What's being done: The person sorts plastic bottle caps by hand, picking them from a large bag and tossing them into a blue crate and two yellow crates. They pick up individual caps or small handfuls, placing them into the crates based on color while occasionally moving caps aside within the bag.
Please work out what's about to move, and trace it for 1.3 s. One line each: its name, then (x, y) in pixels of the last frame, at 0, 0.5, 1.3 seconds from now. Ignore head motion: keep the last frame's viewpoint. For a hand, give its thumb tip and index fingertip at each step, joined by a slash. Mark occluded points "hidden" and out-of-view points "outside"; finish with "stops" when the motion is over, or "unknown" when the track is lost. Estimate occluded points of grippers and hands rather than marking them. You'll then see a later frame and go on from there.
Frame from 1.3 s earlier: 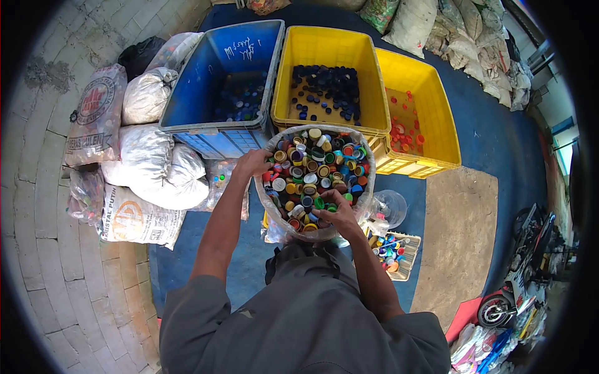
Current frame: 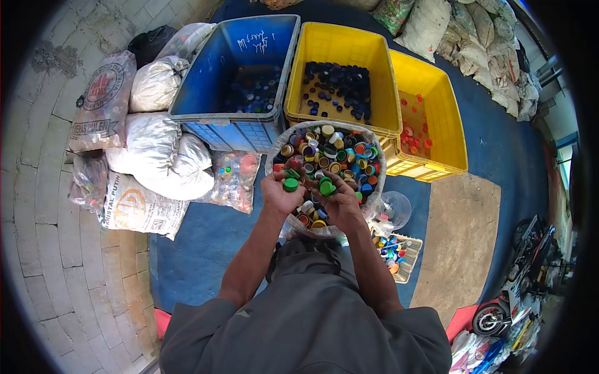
handful of green bottle caps: (291, 181) (280, 153) hidden
handful of green bottle caps: (327, 186) (299, 155) hidden
left hand: (283, 170)/(291, 161) (274, 150)/(276, 144) (239, 98)/(240, 96)
right hand: (328, 202)/(325, 172) (300, 166)/(296, 146) (305, 87)/(307, 80)

